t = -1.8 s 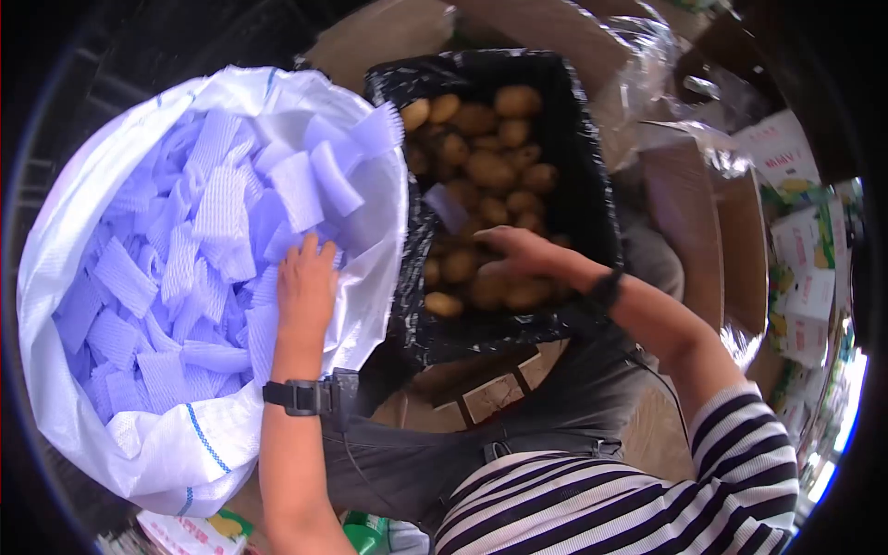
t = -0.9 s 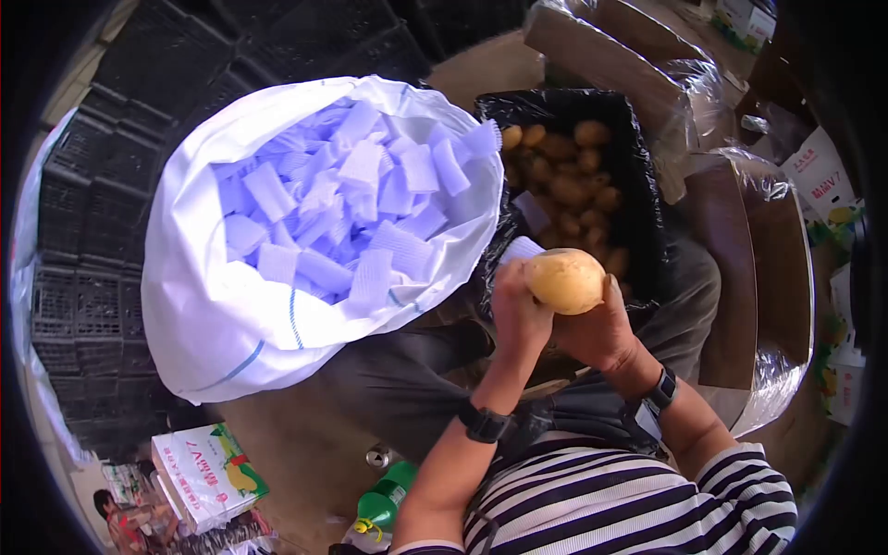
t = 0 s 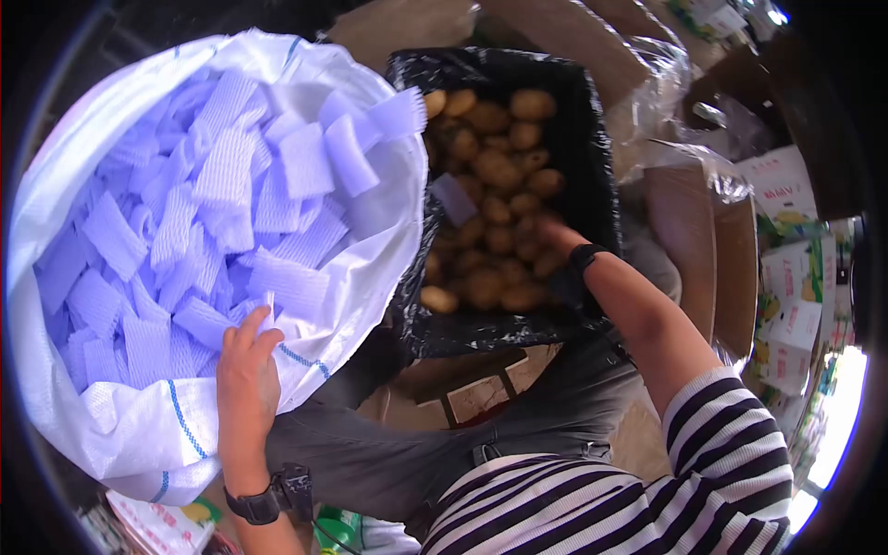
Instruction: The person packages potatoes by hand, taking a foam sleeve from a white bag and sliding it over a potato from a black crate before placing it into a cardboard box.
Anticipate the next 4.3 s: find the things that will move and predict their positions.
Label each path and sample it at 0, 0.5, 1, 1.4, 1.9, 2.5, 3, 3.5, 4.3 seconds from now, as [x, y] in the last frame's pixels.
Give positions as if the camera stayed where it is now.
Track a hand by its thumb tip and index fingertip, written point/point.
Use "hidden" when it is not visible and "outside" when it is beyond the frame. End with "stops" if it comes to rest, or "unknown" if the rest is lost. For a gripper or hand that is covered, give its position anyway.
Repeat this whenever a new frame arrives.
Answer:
yellow potato: hidden [542, 294] [527, 431] [548, 414] [752, 281] hidden hidden hidden hidden
purple foam sleeve: [254, 311] [297, 367] [396, 372] [508, 354] [753, 283] hidden hidden hidden hidden
yellow potato: hidden hidden hidden hidden hidden [512, 275] [549, 436] [668, 338] hidden
purple foam sleeve: [289, 284] [289, 284] [289, 284] [289, 284] [289, 284] [282, 296] [464, 394] [680, 367] hidden
left hand: [266, 354]/[275, 339] [289, 389]/[282, 335] [382, 387]/[374, 359] [511, 380]/[505, 366] [316, 297]/[304, 259] [312, 315]/[284, 297] [465, 402]/[453, 390] [647, 419]/[667, 407] [461, 212]/[462, 194]
right hand: [522, 226]/[512, 225] [589, 295]/[529, 255] [575, 416]/[483, 390] [564, 425]/[527, 365] [639, 242]/[620, 223] [514, 278]/[494, 263] [598, 438]/[507, 396] [682, 352]/[672, 322] [524, 214]/[530, 207]

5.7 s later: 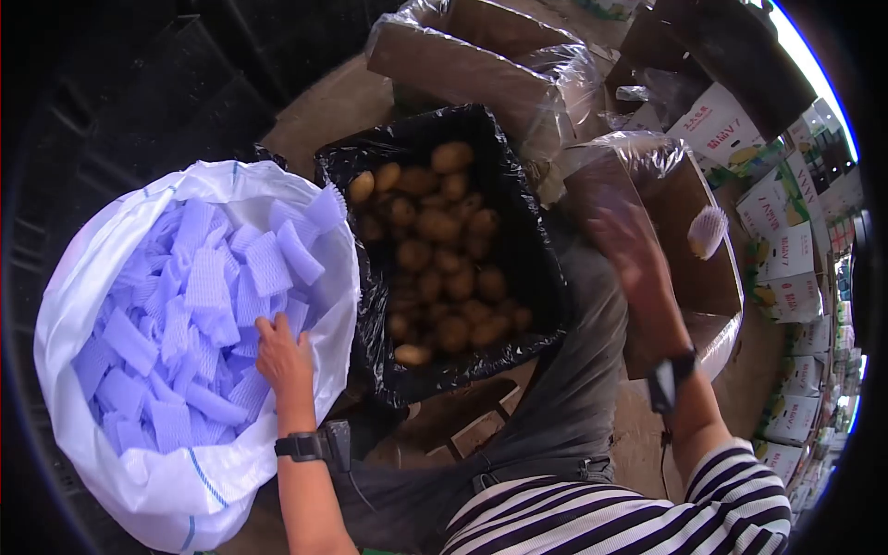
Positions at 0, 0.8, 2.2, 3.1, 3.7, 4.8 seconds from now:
purple foam sleeve: [287, 316] [339, 361] hidden hidden hidden hidden
yellow potato: hidden hidden [438, 249] [548, 321] hidden hidden
purple foam sleeve: hidden hidden [296, 291] [564, 328] hidden hidden
purple foam sleeve: hidden hidden [272, 264] [272, 264] [268, 254] [530, 337]
left hand: [294, 331]/[282, 319] [353, 363]/[338, 353] [317, 309]/[307, 278] [577, 370]/[591, 343] [276, 288]/[284, 267] [535, 356]/[534, 337]
right hand: [639, 233]/[621, 205] [482, 371]/[444, 351] [439, 250]/[430, 259] [584, 340]/[576, 299] [401, 251]/[400, 243] [541, 361]/[521, 328]

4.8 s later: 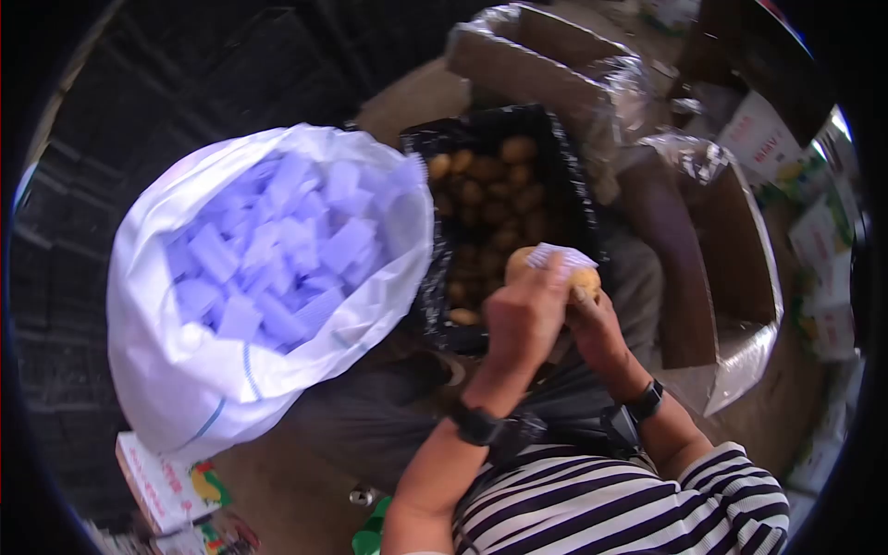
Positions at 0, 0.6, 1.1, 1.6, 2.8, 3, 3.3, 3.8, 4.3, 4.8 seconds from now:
yellow potato: [552, 275] [575, 275] [731, 271] hidden hidden hidden hidden hidden hidden hidden
purple foam sleeve: [558, 259] [565, 269] [736, 273] hidden hidden hidden hidden hidden hidden hidden
yellow potato: hidden hidden hidden hidden [531, 321] [644, 270] [679, 224] hidden hidden hidden
purple foam sleeve: hidden hidden hidden [347, 251] [515, 285] [648, 279] [679, 224] hidden hidden hidden
yellow potato: hidden hidden hidden hidden hidden hidden hidden hidden [523, 294] [696, 259]
purple foam sleeve: [405, 175] [405, 175] [405, 175] [405, 175] [405, 175] [405, 175] [406, 163] [393, 215] [474, 277] [697, 274]
left hand: [563, 280]/[561, 260] [580, 311]/[594, 285] [370, 243]/[360, 215] [331, 272]/[327, 256] [513, 297]/[509, 282] [547, 248]/[534, 223] [426, 152]/[409, 139] [391, 209]/[386, 188] [494, 288]/[493, 277] [509, 239]/[516, 219]
right hand: [569, 292]/[557, 272] [609, 276]/[572, 261] [735, 293]/[744, 277] [505, 264]/[499, 250] [533, 328]/[517, 306] [678, 286]/[651, 264] [597, 204]/[592, 197] [523, 270]/[515, 262] [553, 261]/[500, 280] [713, 272]/[693, 251]

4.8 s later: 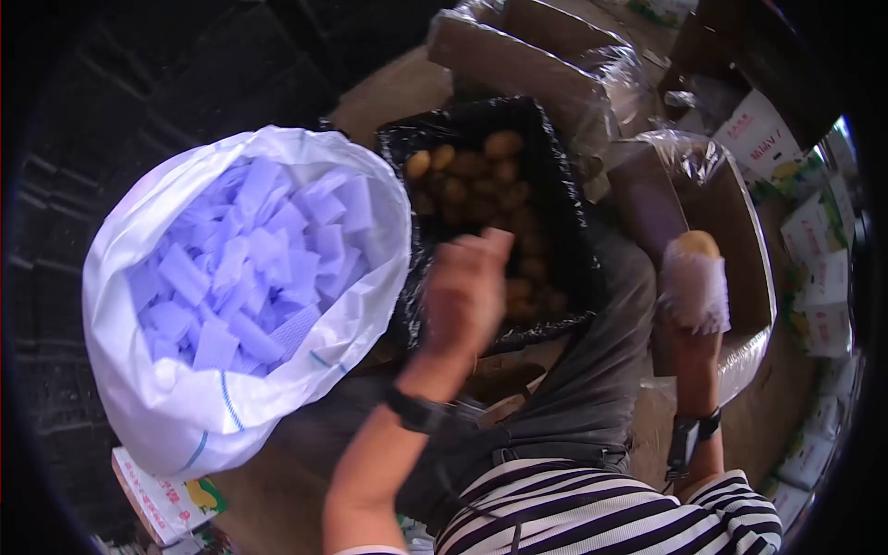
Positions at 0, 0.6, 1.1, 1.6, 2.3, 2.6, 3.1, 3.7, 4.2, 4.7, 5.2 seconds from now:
yellow potato: hidden hidden [495, 291] [727, 266] hidden hidden hidden hidden hidden hidden hidden
purple foam sleeve: hidden [336, 197] [451, 269] [729, 256] hidden hidden hidden hidden hidden hidden hidden
small yellow potato: [441, 157] [441, 157] [441, 157] [441, 157] [449, 171] [528, 76] hidden hidden hidden hidden hidden
yellow potato: hidden hidden hidden hidden hidden hidden hidden [508, 279] [658, 258] hidden hidden
purple foam sleeve: hidden hidden hidden hidden [335, 219] [351, 225] [386, 265] [474, 254] [660, 260] hidden hidden
purple foam sleeve: hidden hidden hidden hidden hidden hidden [352, 261] [352, 261] [352, 261] [349, 259] [382, 264]
left hand: [495, 258]/[503, 236] [330, 196]/[326, 188] [467, 281]/[465, 274] [420, 227]/[406, 203] [331, 227]/[330, 209] [356, 248]/[356, 224] [380, 287]/[385, 257] [484, 274]/[486, 257] [578, 283]/[571, 263] [363, 273]/[357, 262] [396, 280]/[393, 268]
right hand: [712, 287]/[693, 264] [439, 204]/[444, 195] [530, 285]/[480, 283] [716, 267]/[695, 247] [446, 175]/[457, 163] [534, 80]/[520, 79] [483, 280]/[483, 279] [534, 266]/[487, 272] [671, 266]/[664, 243] [474, 289]/[478, 281] [494, 241]/[451, 256]

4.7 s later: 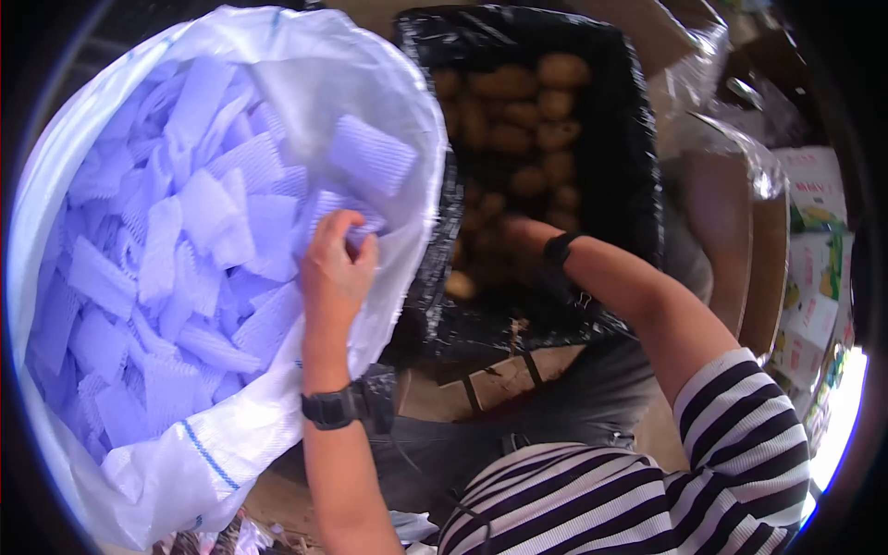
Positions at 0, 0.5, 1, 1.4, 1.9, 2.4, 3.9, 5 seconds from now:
yellow potato: hidden [566, 296] [676, 304] hidden hidden hidden hidden hidden
purple foam sleeve: [344, 216] [422, 269] [698, 328] hidden hidden hidden hidden hidden
yellow potato: hidden hidden hidden hidden [507, 251] [638, 387] hidden hidden
purple foam sleeve: [370, 154] [370, 154] [370, 154] [370, 154] [354, 184] [642, 342] hidden hidden
left hand: [366, 240]/[357, 221] [444, 296]/[441, 276] [691, 362]/[697, 338] [389, 178]/[379, 138] [374, 205]/[368, 173] [631, 347]/[625, 316] [556, 350]/[547, 328] [310, 266]/[305, 231]
right hand: [491, 238]/[496, 227] [620, 275]/[537, 266] [699, 344]/[692, 300] [595, 237]/[588, 214] [514, 260]/[509, 249] [645, 436]/[634, 342] [617, 413]/[560, 368] [462, 234]/[460, 214]

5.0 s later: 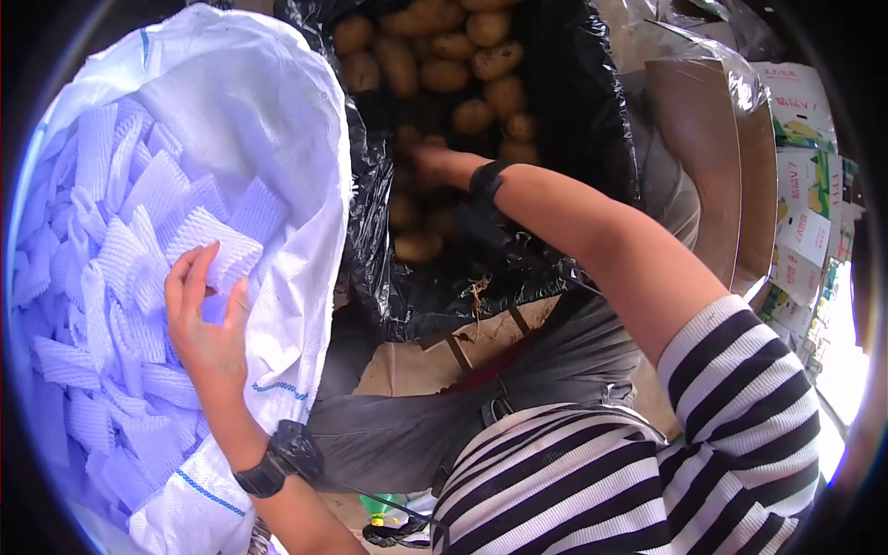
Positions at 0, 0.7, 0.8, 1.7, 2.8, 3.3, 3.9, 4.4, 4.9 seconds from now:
yellow potato: hidden [607, 331] [625, 293] hidden hidden hidden hidden hidden hidden
purple foam sleeve: [214, 250] [594, 316] [641, 311] hidden hidden hidden hidden hidden hidden
purple foam sleeve: [257, 215] [257, 215] [257, 215] [252, 249] [786, 224] hidden hidden hidden hidden
yellow potato: hidden hidden hidden hidden hidden hidden [561, 233] [525, 385] [584, 345]
bunch of purple foam sleeves: hidden hidden hidden hidden hidden hidden [152, 469] [311, 400] [447, 299]
left hand: [230, 285]/[214, 250] [592, 332]/[591, 314] [655, 362]/[671, 343] [261, 253]/[237, 228] [127, 348]/[76, 345] [134, 380]/[90, 347] [188, 507]/[134, 497] [294, 475]/[265, 440] [374, 373]/[368, 348]
right hand: [408, 191]/[403, 170] [617, 362]/[592, 306] [648, 334]/[636, 286] [419, 167]/[420, 144] [765, 219]/[760, 192] [377, 210]/[370, 205] [611, 233]/[528, 194] [553, 430]/[492, 326] [621, 334]/[553, 336]

